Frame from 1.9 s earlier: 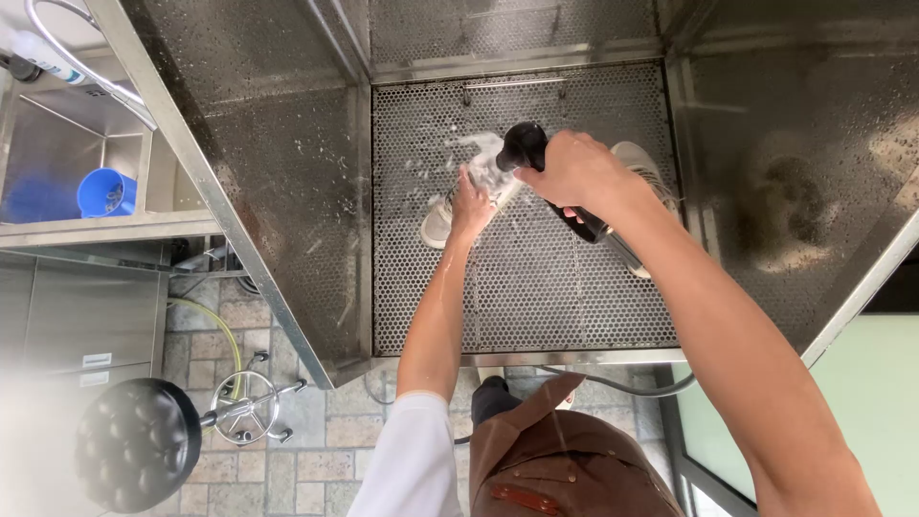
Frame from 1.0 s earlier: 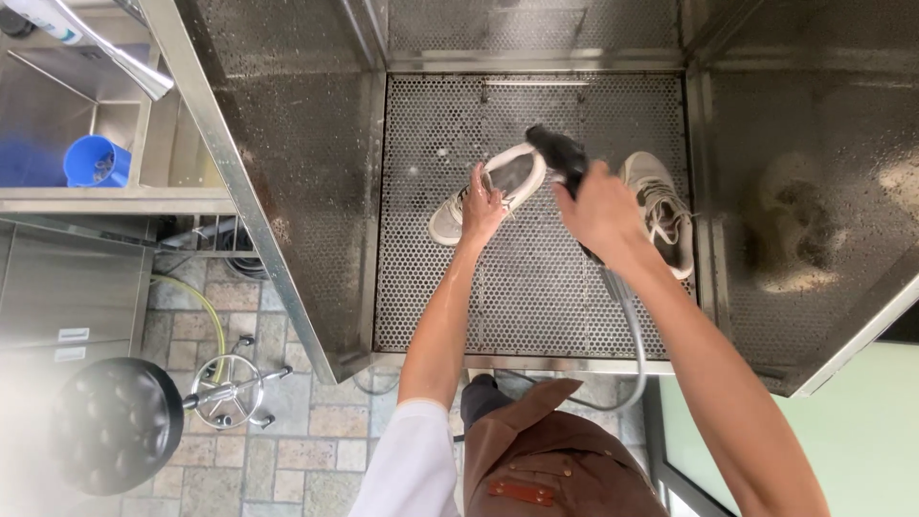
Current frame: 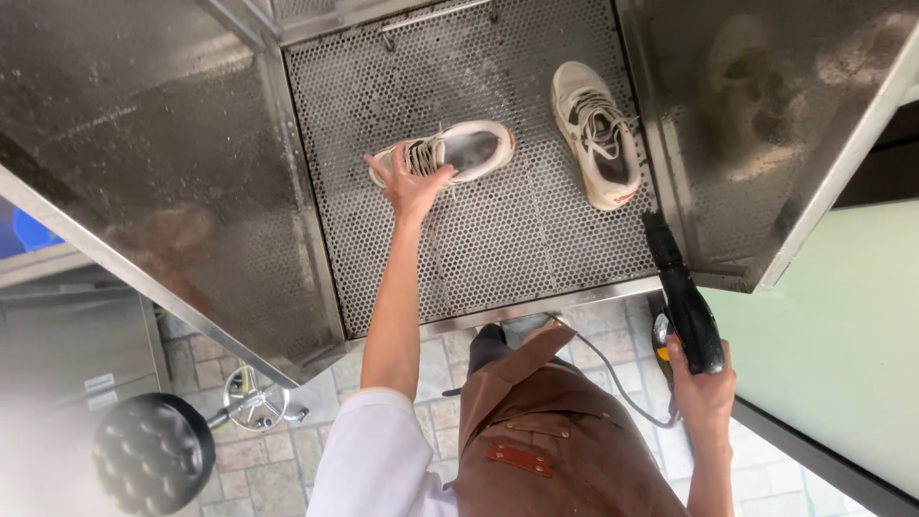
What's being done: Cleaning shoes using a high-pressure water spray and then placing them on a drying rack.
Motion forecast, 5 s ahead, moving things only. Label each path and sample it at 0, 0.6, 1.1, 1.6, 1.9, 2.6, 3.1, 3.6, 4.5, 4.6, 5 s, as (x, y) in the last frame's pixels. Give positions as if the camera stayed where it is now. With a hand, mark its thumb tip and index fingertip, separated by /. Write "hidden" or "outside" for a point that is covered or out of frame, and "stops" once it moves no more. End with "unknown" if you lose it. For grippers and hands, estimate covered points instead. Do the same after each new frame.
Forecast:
white sneaker with green accents: (444, 155) (441, 115) (444, 80) (469, 115) (470, 154) (483, 199) stops
black high-pressure spray gun: (686, 306) (707, 334) (682, 343) (699, 351) (703, 348) (538, 230) (525, 216) (527, 217) (538, 226) (539, 225) (546, 224)
left hand: (451, 170)/(401, 141) (452, 125)/(415, 75) (460, 106)/(498, 65) (458, 136)/(459, 40) (469, 169)/(458, 94) (474, 201)/(465, 159) (474, 191)/(467, 179) stops
right hand: (670, 343)/(688, 343) (687, 370)/(704, 383) (670, 380)/(693, 380) (685, 387)/(706, 388) (686, 379)/(714, 384) (543, 253)/(579, 248) (528, 238)/(570, 226) (529, 243)/(568, 234) (539, 249)/(575, 243) stops

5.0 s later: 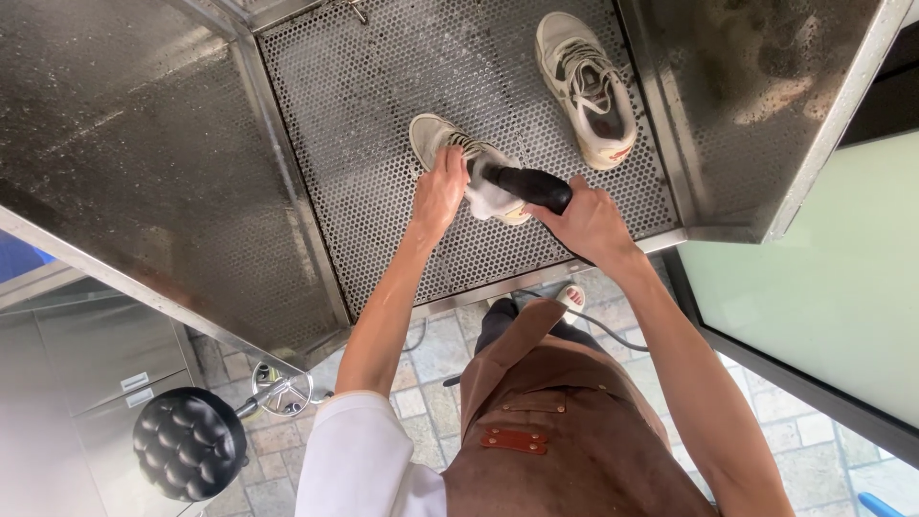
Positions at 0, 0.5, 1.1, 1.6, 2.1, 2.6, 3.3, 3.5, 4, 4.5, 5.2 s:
black high-pressure spray gun: (534, 188) (533, 196) (535, 193) (532, 196) (531, 196) (527, 184) (516, 172) (514, 168) (498, 170) (501, 169) (526, 186)
right hand: (530, 213)/(573, 202) (528, 216)/(569, 206) (525, 218)/(570, 203) (523, 218)/(570, 203) (520, 217)/(570, 202) (515, 210)/(561, 205) (503, 197)/(565, 215) (501, 192)/(564, 209) (484, 195)/(541, 212) (490, 196)/(542, 211) (495, 195)/(555, 218)

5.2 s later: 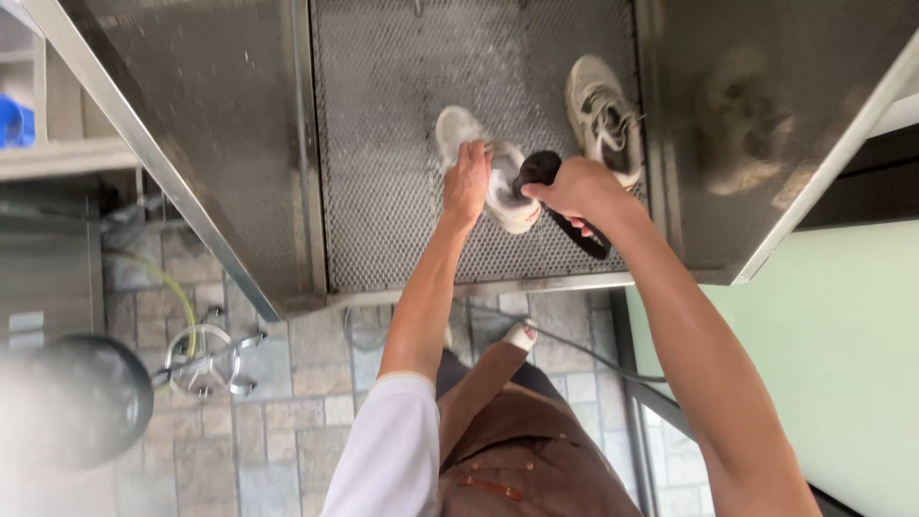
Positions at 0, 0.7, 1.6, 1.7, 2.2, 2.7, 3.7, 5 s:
black high-pressure spray gun: (553, 187) (513, 188) (510, 171) (519, 176) (555, 220) (567, 227) (568, 215) (567, 210)
left hand: (490, 153)/(481, 144) (483, 165)/(479, 153) (485, 165)/(484, 151) (484, 163)/(484, 151) (488, 165)/(484, 152) (488, 166)/(489, 155) (501, 164)/(493, 153) (450, 135)/(434, 126)
right hand: (522, 189)/(572, 221) (488, 185)/(527, 213) (479, 167)/(525, 203) (491, 167)/(534, 207) (539, 211)/(553, 245) (554, 216)/(565, 256) (552, 205)/(572, 246) (548, 206)/(557, 234)

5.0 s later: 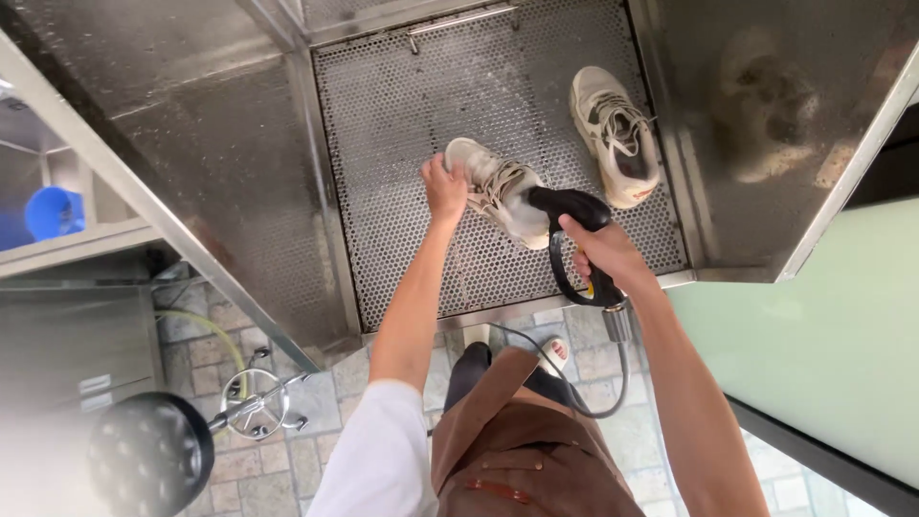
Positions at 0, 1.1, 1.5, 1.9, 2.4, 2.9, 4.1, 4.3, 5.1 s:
white sneaker with green accents: (497, 192) (424, 140) (398, 121) (483, 125) (476, 123) (410, 130) (383, 104) (396, 111) (397, 135)
black high-pressure spray gun: (579, 224) (522, 194) (489, 187) (571, 231) (561, 250) (558, 267) (572, 299) (582, 301) (483, 182)
left hand: (456, 160)/(439, 153) (379, 91)/(381, 98) (360, 71)/(343, 71) (491, 80)/(466, 68) (482, 67)/(469, 50) (383, 106)/(359, 68) (306, 69)/(284, 37) (312, 76)/(291, 43) (360, 118)/(340, 93)
right hand: (559, 222)/(572, 248) (531, 195)/(524, 224) (487, 177)/(474, 203) (562, 259)/(573, 264) (551, 282)/(570, 286) (547, 299)/(563, 298) (564, 335)/(584, 327) (570, 336)/(590, 328) (472, 205)/(503, 218)

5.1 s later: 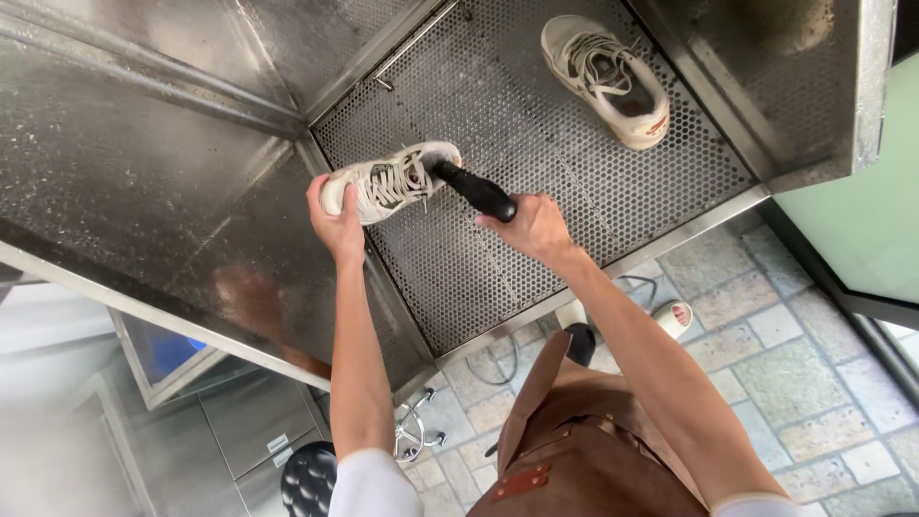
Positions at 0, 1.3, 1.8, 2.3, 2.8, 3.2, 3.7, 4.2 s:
white sneaker with green accents: (391, 182) (397, 178) (396, 181) (379, 184) (314, 145) (265, 158) (301, 172) (348, 187)
black high-pressure spray gun: (478, 192) (502, 183) (513, 185) (576, 223) (634, 233) (627, 240) (635, 249) (640, 252)
left hand: (352, 184)/(328, 172) (370, 172)/(346, 159) (364, 179)/(340, 167) (341, 188)/(317, 181) (294, 156)/(283, 139) (188, 174)/(143, 163) (206, 216)/(176, 204) (285, 217)/(263, 211)
right hand: (475, 220)/(514, 217) (491, 200)/(532, 215) (501, 205)/(536, 222) (575, 257)/(596, 252) (631, 270)/(651, 267) (624, 277)/(645, 272) (629, 284)/(649, 287) (633, 289)/(653, 295)

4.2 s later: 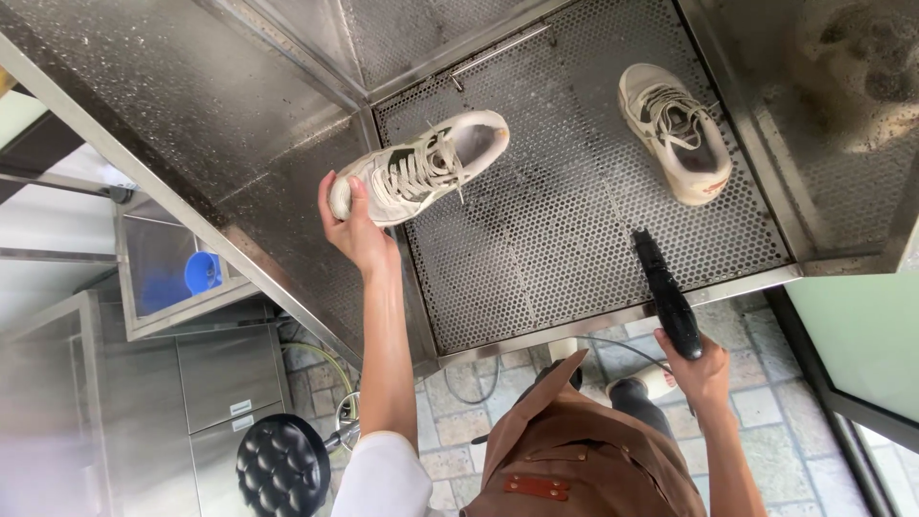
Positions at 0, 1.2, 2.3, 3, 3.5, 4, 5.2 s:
white sneaker with green accents: (419, 168) (453, 180) (409, 118) (387, 134) (419, 158) (426, 171) (461, 173)
black high-pressure spray gun: (671, 300) (594, 275) (648, 289) (647, 318) (665, 336) (666, 336) (615, 273)
left hand: (355, 180)/(332, 170) (415, 165)/(401, 152) (359, 111)/(329, 85) (333, 118)/(307, 96) (328, 177)/(298, 155) (332, 189)/(321, 163) (423, 148)/(411, 130)
right hand: (657, 334)/(673, 345) (591, 310)/(622, 321) (639, 327)/(662, 334) (641, 352)/(657, 357) (655, 375)/(672, 369) (656, 377)/(675, 378) (616, 314)/(653, 328)

